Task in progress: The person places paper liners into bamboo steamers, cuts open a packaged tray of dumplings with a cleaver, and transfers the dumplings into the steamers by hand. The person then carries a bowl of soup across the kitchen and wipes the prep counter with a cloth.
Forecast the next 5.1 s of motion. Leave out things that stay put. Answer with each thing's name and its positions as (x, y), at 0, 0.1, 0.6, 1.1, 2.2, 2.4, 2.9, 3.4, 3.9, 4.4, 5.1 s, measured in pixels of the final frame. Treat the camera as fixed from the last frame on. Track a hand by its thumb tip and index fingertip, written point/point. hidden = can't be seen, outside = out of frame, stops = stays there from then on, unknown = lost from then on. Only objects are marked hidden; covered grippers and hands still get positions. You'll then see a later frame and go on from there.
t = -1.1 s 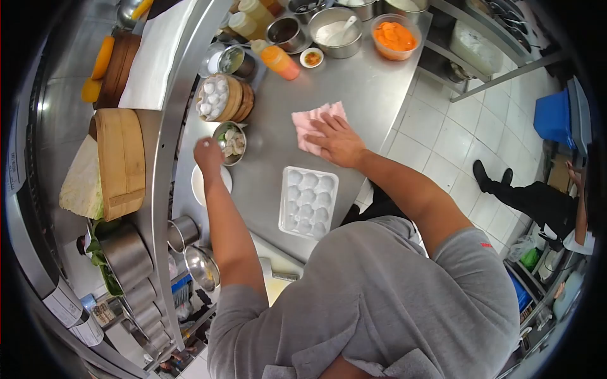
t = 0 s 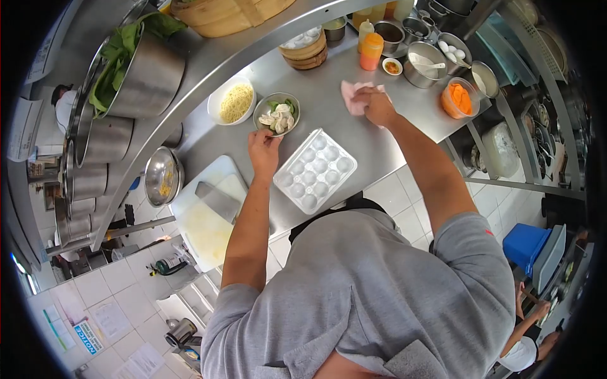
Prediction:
pink cloth: (359, 97) (359, 128) (402, 123) (266, 162) (417, 114) (384, 104) (284, 196) (279, 137) (225, 69) (269, 93) (356, 152)
white plastic dumpling tray: (315, 171) (315, 171) (312, 176) (198, 228) (203, 233) stops
metal bowl of wontons and greens: (277, 114) (275, 116) (273, 118) (273, 118) (275, 110) (242, 126) (293, 116) (299, 96) stops
white bowl of noodles: (231, 101) (231, 101) (231, 101) (231, 101) (231, 101) (231, 101) (231, 101) (233, 104) (189, 168) (202, 135) (226, 97)
left hand: (280, 136)/(272, 133) (277, 139)/(268, 135) (280, 179)/(278, 179) (193, 250)/(195, 251) (264, 129)/(266, 128) (231, 148)/(234, 147) (276, 131)/(278, 130) (225, 125)/(220, 123) (176, 200)/(174, 187) (190, 167)/(185, 157) (222, 121)/(217, 122)
right hand: (368, 113)/(356, 105) (374, 138)/(363, 139) (402, 141)/(394, 126) (271, 180)/(259, 173) (412, 117)/(412, 107) (371, 107)/(376, 99) (293, 215)/(279, 215) (272, 151)/(270, 128) (219, 78)/(222, 76) (239, 138)/(228, 137) (365, 168)/(353, 158)

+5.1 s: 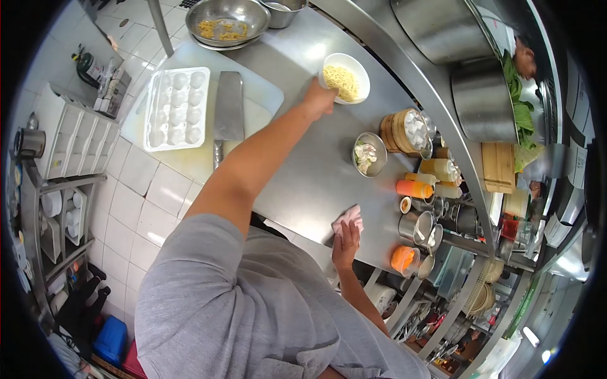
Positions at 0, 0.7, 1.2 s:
pink cloth: (347, 222) (264, 62) (280, 149)
white plastic dumpling tray: (176, 109) (176, 109) (167, 93)
left hand: (334, 90)/(324, 79) (144, 123)/(135, 123) (142, 109)/(142, 119)
right hand: (338, 236)/(342, 222) (259, 66)/(252, 59) (270, 172)/(264, 154)

